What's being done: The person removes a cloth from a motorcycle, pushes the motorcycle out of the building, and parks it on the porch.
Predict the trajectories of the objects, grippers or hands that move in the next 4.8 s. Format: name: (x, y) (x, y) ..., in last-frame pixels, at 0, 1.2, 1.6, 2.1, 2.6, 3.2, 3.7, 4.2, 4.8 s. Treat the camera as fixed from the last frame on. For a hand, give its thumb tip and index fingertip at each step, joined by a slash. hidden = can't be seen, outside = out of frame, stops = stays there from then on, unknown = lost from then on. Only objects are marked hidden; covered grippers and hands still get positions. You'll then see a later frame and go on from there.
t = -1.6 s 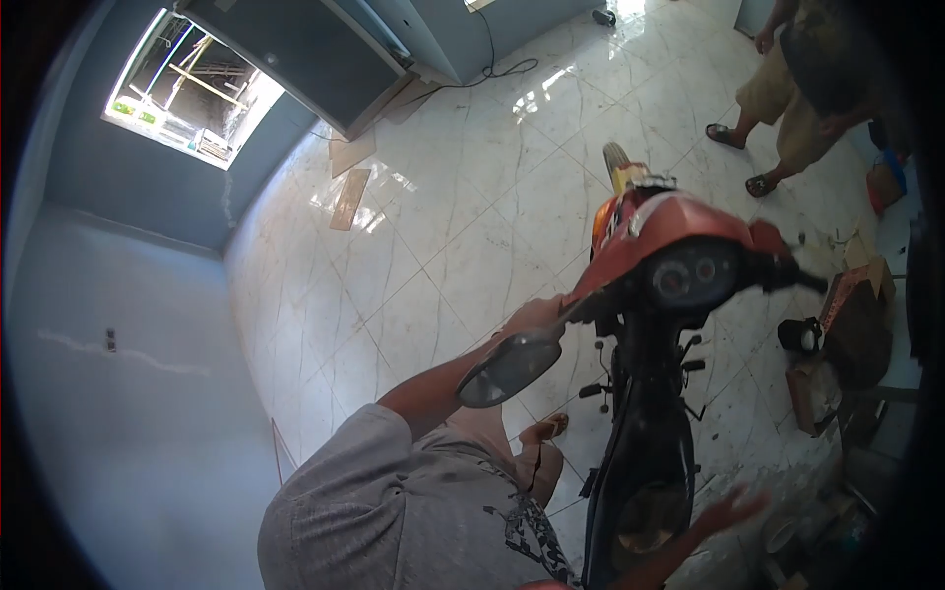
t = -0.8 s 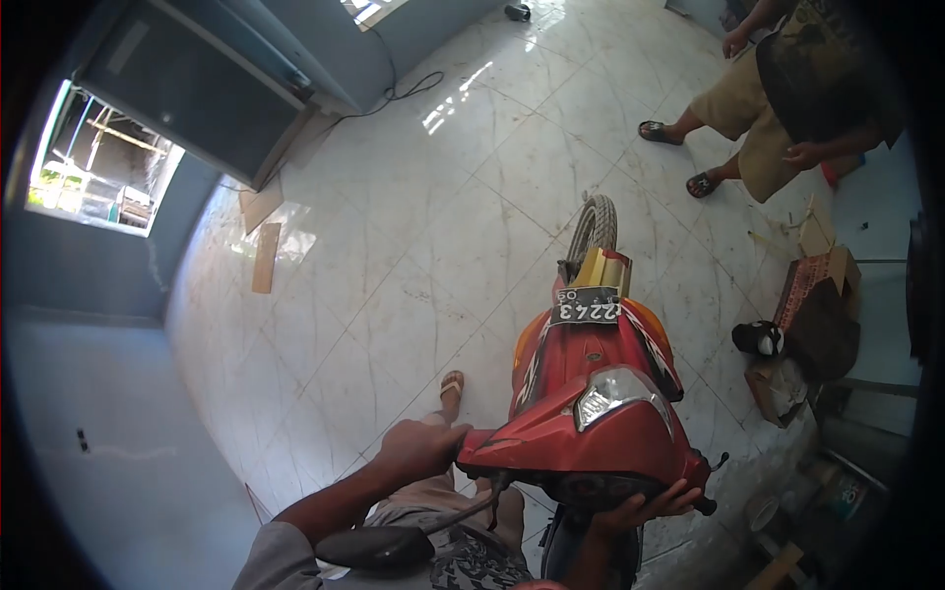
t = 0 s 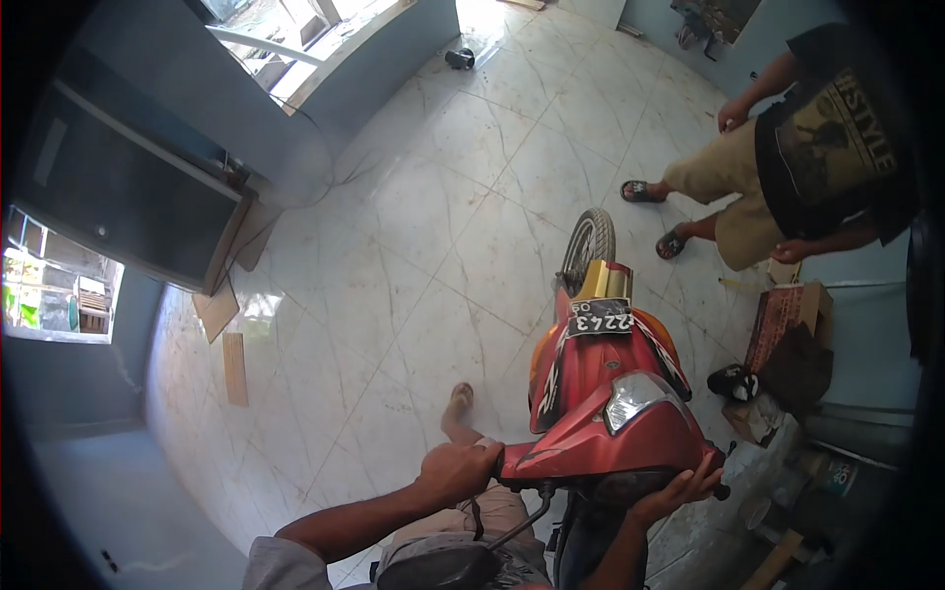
red and black motorcycle: (608, 465) (578, 539) (551, 546) (554, 531) (554, 515) (581, 585) (628, 575) (647, 562) (650, 564)
left hand: (489, 468)/(491, 456) (442, 499)/(445, 489) (421, 491)/(426, 481) (449, 500)/(454, 491) (504, 508)/(504, 497) (546, 570)/(533, 556) (583, 569)/(570, 555) outside/(557, 578) outside/(542, 579)
right hand: (691, 479)/(711, 459) (646, 544)/(675, 531) (629, 562)/(662, 549) (646, 541)/(679, 525) (667, 512)/(703, 491) (683, 574)/(728, 549) (736, 551)/(787, 520) outside/(685, 583) outside

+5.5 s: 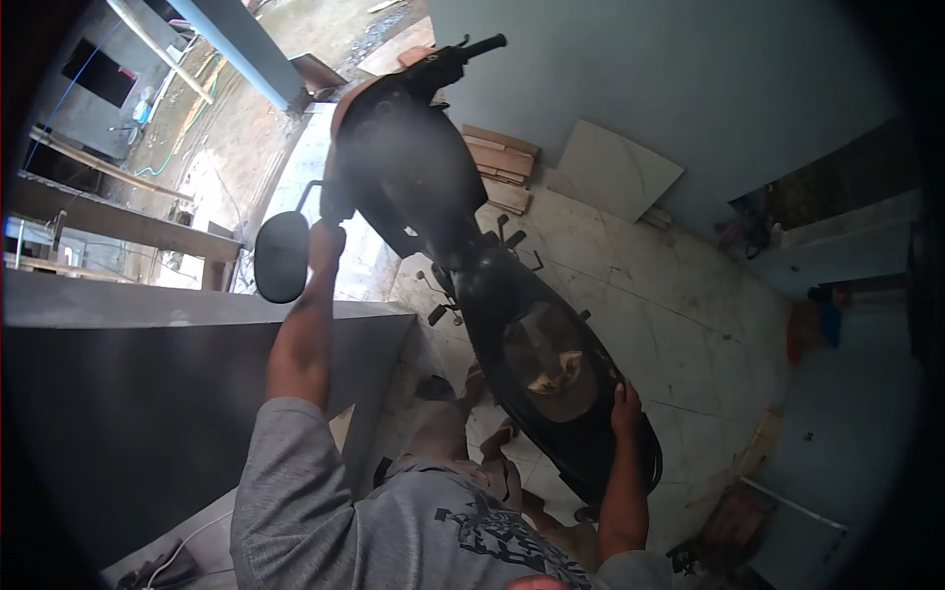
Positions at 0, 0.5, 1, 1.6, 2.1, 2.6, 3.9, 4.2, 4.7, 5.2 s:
red and black motorcycle: (465, 265) (483, 271) (481, 258) (475, 259) (466, 259) (462, 256) (425, 232) (438, 204) (399, 155) (344, 135)
left hand: (336, 227)/(336, 225) (330, 234)/(331, 243) (337, 237)/(336, 242) (341, 241)/(345, 248) (343, 245)/(347, 249) (347, 239)/(351, 243) (319, 256)/(321, 260) (314, 224)/(315, 232) (261, 185)/(263, 193) (218, 171)/(218, 171)
right hand: (623, 387)/(628, 386) (654, 428)/(655, 435) (651, 419)/(651, 433) (647, 418)/(648, 437) (651, 423)/(658, 444) (668, 437)/(661, 464) (715, 378)/(720, 403) (723, 365)/(730, 387) (726, 307)/(736, 331) (556, 244)/(593, 226)

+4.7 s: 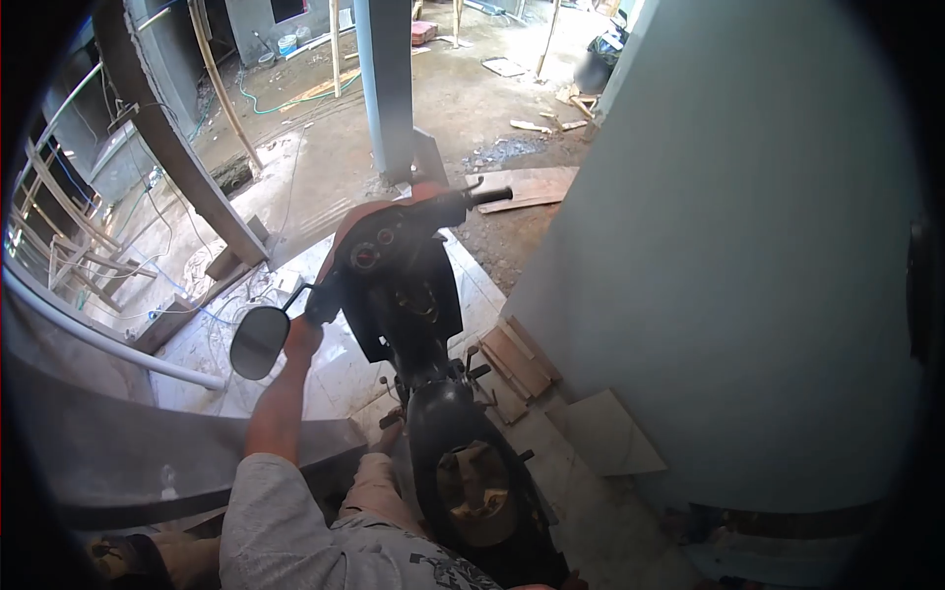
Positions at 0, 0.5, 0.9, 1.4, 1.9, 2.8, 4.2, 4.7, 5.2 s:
red and black motorcycle: (428, 376) (399, 316) (391, 286) (383, 265) (385, 254) (326, 173) (294, 132) (296, 122) (298, 107)
left hand: (317, 321)/(315, 322) (285, 262)/(286, 259) (289, 237)/(294, 230) (296, 220)/(301, 216) (297, 215)/(304, 209) (281, 183)/(280, 187) (260, 146)/(260, 149) (258, 138)/(259, 140) (257, 122)/(258, 124)
right hand: (581, 564)/(577, 579) (493, 487)/(525, 485) (496, 455)/(522, 457) (496, 431)/(525, 436) (488, 409)/(521, 417) (396, 119)/(398, 91) (351, 99)/(350, 95) (339, 102)/(341, 98) (333, 95)/(337, 92)

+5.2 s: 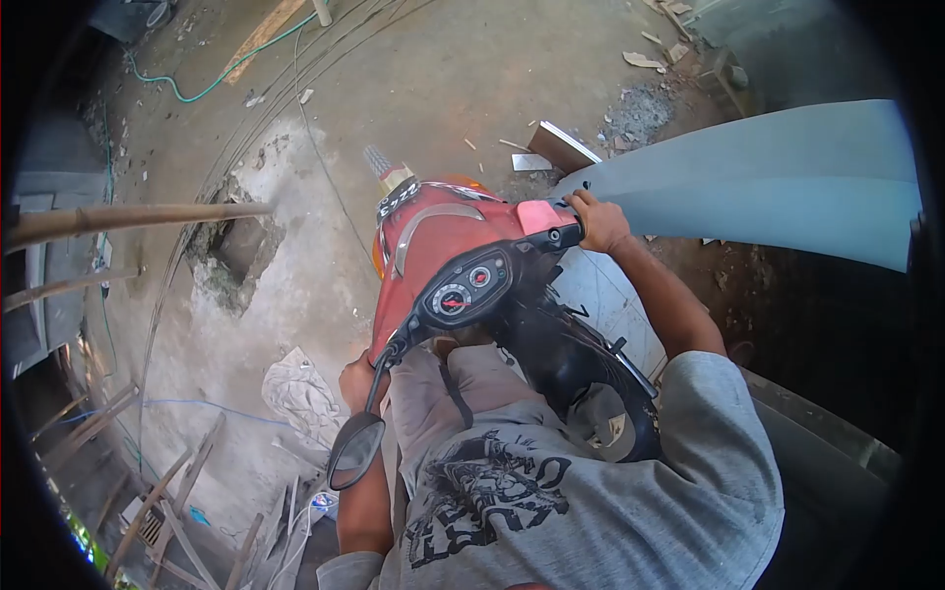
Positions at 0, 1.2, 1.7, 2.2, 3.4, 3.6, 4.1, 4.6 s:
red and black motorcycle: (509, 317) (355, 88) (375, 36) (384, 10) outside outside outside outside
left hand: (381, 365)/(375, 356) (226, 112)/(231, 103) (227, 52)/(231, 49) (238, 23)/(234, 24) outside outside outside outside
right hand: (576, 235)/(569, 202) (435, 67)/(445, 49) (410, 24)/(422, 9) (396, 5)/outside outside outside outside outside

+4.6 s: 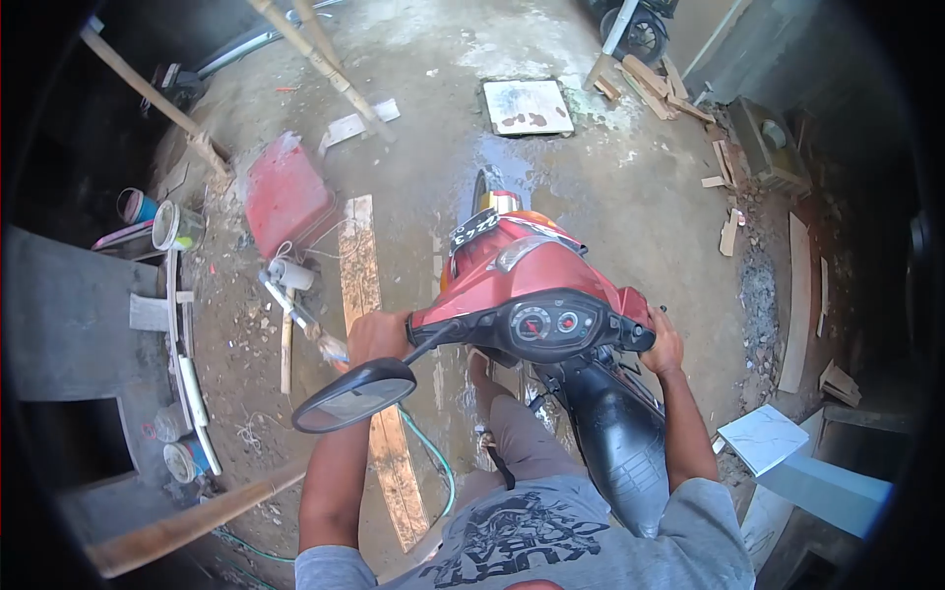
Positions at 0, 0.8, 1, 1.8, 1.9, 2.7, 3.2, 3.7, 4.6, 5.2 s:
red and black motorcycle: (576, 361) (505, 124) (474, 85) (435, 17) (432, 7) outside outside outside outside outside
left hand: (412, 333)/(407, 323) (398, 117)/(395, 115) (392, 83)/(388, 82) (385, 14)/(387, 14) (386, 8)/(388, 8) outside outside outside outside outside
right hand: (644, 341)/(651, 308) (597, 120)/(591, 90) (573, 79)/(566, 56) (524, 9)/outside outside outside outside outside outside outside

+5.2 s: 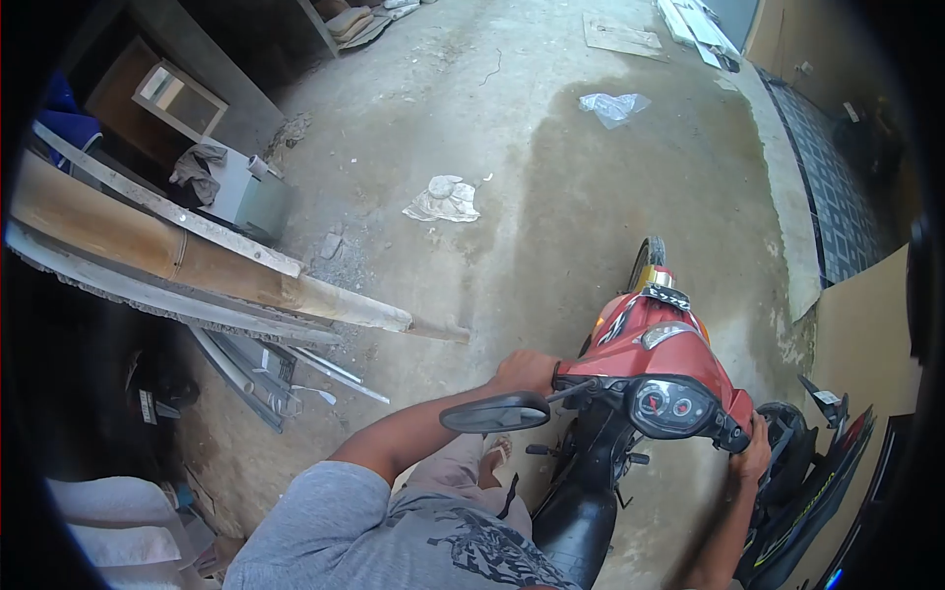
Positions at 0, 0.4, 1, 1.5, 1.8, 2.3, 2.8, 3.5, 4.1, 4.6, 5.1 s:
red and black motorcycle: (620, 420) (631, 311) (608, 189) (576, 92) (551, 54) (511, 30) (483, 4) outside outside outside (483, 0)
left hand: (563, 389)/(565, 375) (590, 296)/(587, 289) (578, 176)/(571, 179) (558, 85)/(549, 100) (534, 57)/(526, 67) (486, 23)/(484, 27) outside outside (415, 4)/(414, 5) stops
right hand: (740, 442)/(755, 415) (771, 300)/(774, 271) (733, 163)/(726, 137) (671, 60)/(658, 44) (628, 21)/(618, 11) (586, 1)/outside outside outside outside outside outside

